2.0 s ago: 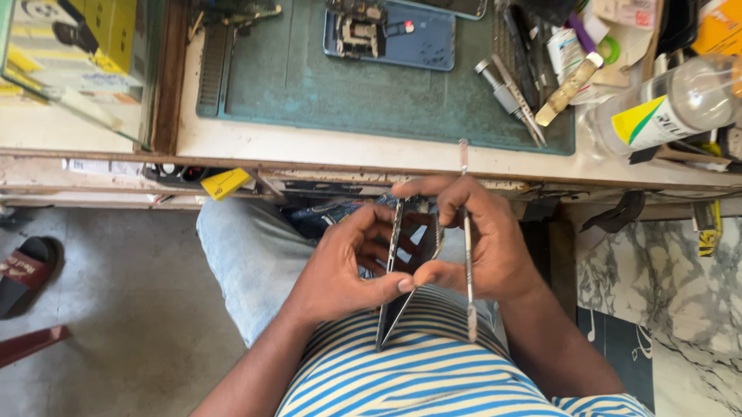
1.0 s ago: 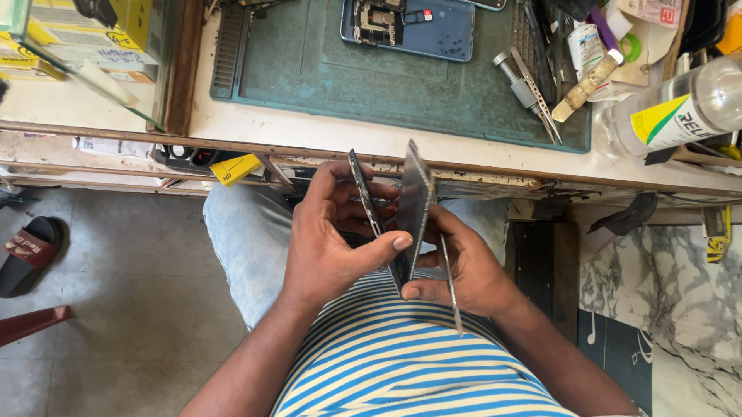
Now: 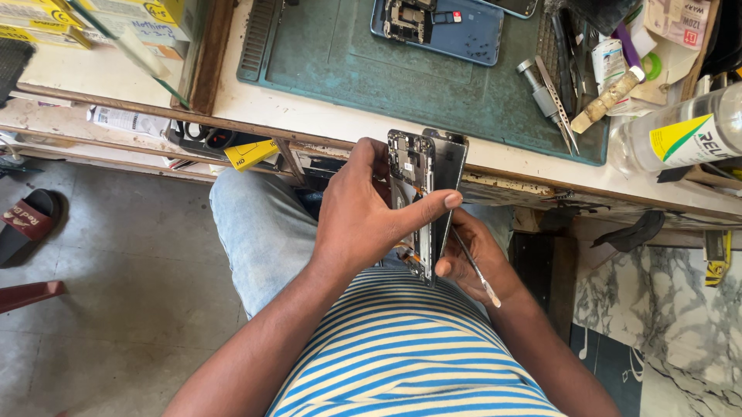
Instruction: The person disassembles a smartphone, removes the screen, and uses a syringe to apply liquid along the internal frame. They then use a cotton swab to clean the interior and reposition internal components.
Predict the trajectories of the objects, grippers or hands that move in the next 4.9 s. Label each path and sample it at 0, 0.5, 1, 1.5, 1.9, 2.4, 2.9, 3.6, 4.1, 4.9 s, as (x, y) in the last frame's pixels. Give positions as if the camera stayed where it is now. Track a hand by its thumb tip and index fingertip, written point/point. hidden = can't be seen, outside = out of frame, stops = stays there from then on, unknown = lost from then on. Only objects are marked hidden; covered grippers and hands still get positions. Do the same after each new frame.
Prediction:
opened smartphone with loose black screen: (422, 203) (417, 204) (422, 199) (448, 196) (487, 177) (471, 179) (464, 176) (469, 177) (495, 189) (497, 194)
thin metal pry tool: (464, 248) (463, 249) (468, 250) (489, 252) (523, 242) (514, 240) (511, 239) (514, 238) (517, 253) (513, 262)
left hand: (454, 202)/(389, 170) (444, 189)/(392, 173) (442, 192)/(401, 167) (448, 194)/(413, 151) (433, 228)/(432, 211) (448, 241)/(450, 225) (445, 239)/(447, 226) (446, 241)/(447, 227) (449, 255)/(454, 242) (439, 265)/(438, 252)
right hand: (442, 268)/(419, 215) (439, 267)/(414, 205) (435, 263)/(417, 205) (465, 260)/(434, 207) (529, 230)/(468, 198) (513, 223)/(459, 201) (505, 219)/(456, 205) (512, 221)/(462, 204) (513, 254)/(464, 212) (506, 268)/(454, 197)

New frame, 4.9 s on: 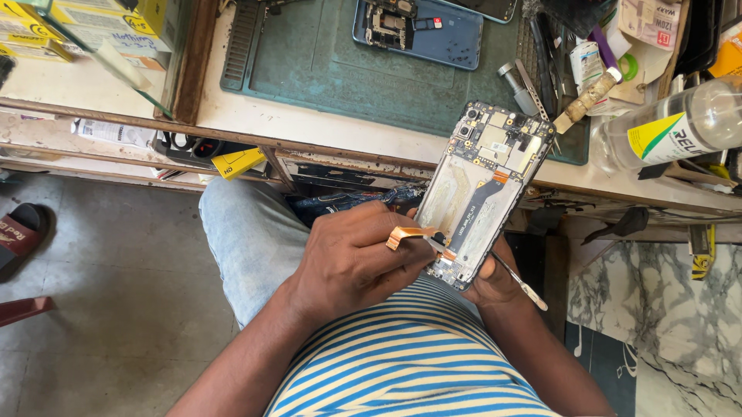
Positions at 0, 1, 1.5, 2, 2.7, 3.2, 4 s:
opened smartphone with loose black screen: (480, 195) (483, 190) (451, 203) (433, 214) (435, 305) (406, 273) (408, 237)
thin metal pry tool: (499, 261) (498, 259) (475, 265) (466, 256) hidden hidden (514, 254)
left hand: (425, 266)/(423, 253) (415, 268)/(409, 256) (432, 300)/(412, 163) (428, 291)/(419, 182) (384, 199)/(409, 179) (426, 268)/(425, 187) (434, 231)/(397, 143)
right hand: (491, 267)/(440, 199) (476, 273)/(457, 196) (442, 287)/(440, 216) (427, 290)/(435, 210) (427, 288)/(445, 246) (453, 265)/(456, 219) (468, 231)/(458, 216)

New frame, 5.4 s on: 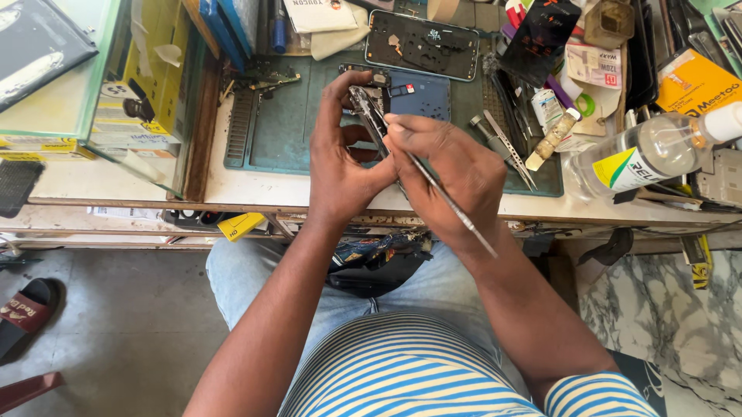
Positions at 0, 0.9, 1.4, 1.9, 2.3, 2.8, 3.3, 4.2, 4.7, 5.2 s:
opened smartphone with loose black screen: (378, 137) (377, 139) (383, 144) (384, 138) (418, 145) (423, 143) (423, 145) (425, 148) (420, 168) (393, 209)
thin metal pry tool: (435, 185) (448, 204) (460, 209) (454, 211) (514, 177) (541, 183) (509, 211) (521, 203) (563, 220) (548, 188)
left hand: (405, 141)/(364, 72) (415, 165)/(366, 86) (420, 175)/(374, 87) (416, 168)/(351, 68) (448, 155)/(367, 62) (459, 157)/(394, 64) (454, 162)/(398, 70) (452, 169)/(407, 78) (446, 180)/(414, 93) (362, 172)/(417, 132)
right hand: (388, 141)/(398, 126) (391, 155)/(402, 143) (396, 162)/(414, 155) (402, 164)/(422, 153) (457, 135)/(471, 128) (486, 144)/(500, 137) (468, 157)/(489, 158) (474, 159)/(490, 158) (510, 179)/(524, 172) (504, 173)/(499, 162)

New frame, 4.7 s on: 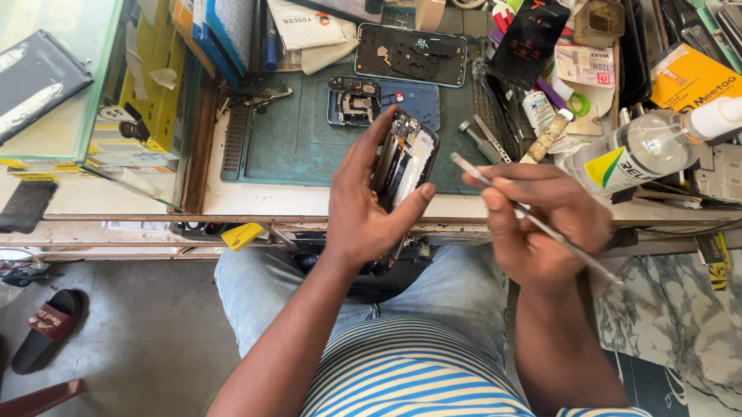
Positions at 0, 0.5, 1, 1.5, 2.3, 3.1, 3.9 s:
opened smartphone with loose black screen: (402, 180) (378, 222) (363, 221) (372, 226) (390, 240) (368, 221) (374, 228)
thin metal pry tool: (545, 228) (533, 194) (511, 200) (515, 196) (520, 178) (526, 183) hidden
left hand: (429, 191)/(392, 106) (342, 187)/(401, 143) (325, 178)/(387, 138) (336, 182)/(400, 142) (361, 237)/(411, 170) (328, 214)/(389, 178) (337, 215)/(396, 186)
right hand: (489, 188)/(504, 181) (487, 181)/(483, 169) (465, 193)/(461, 188) (466, 187)/(463, 179) (489, 183)/(478, 176) (511, 174)/(492, 189) (503, 147)/(526, 154)

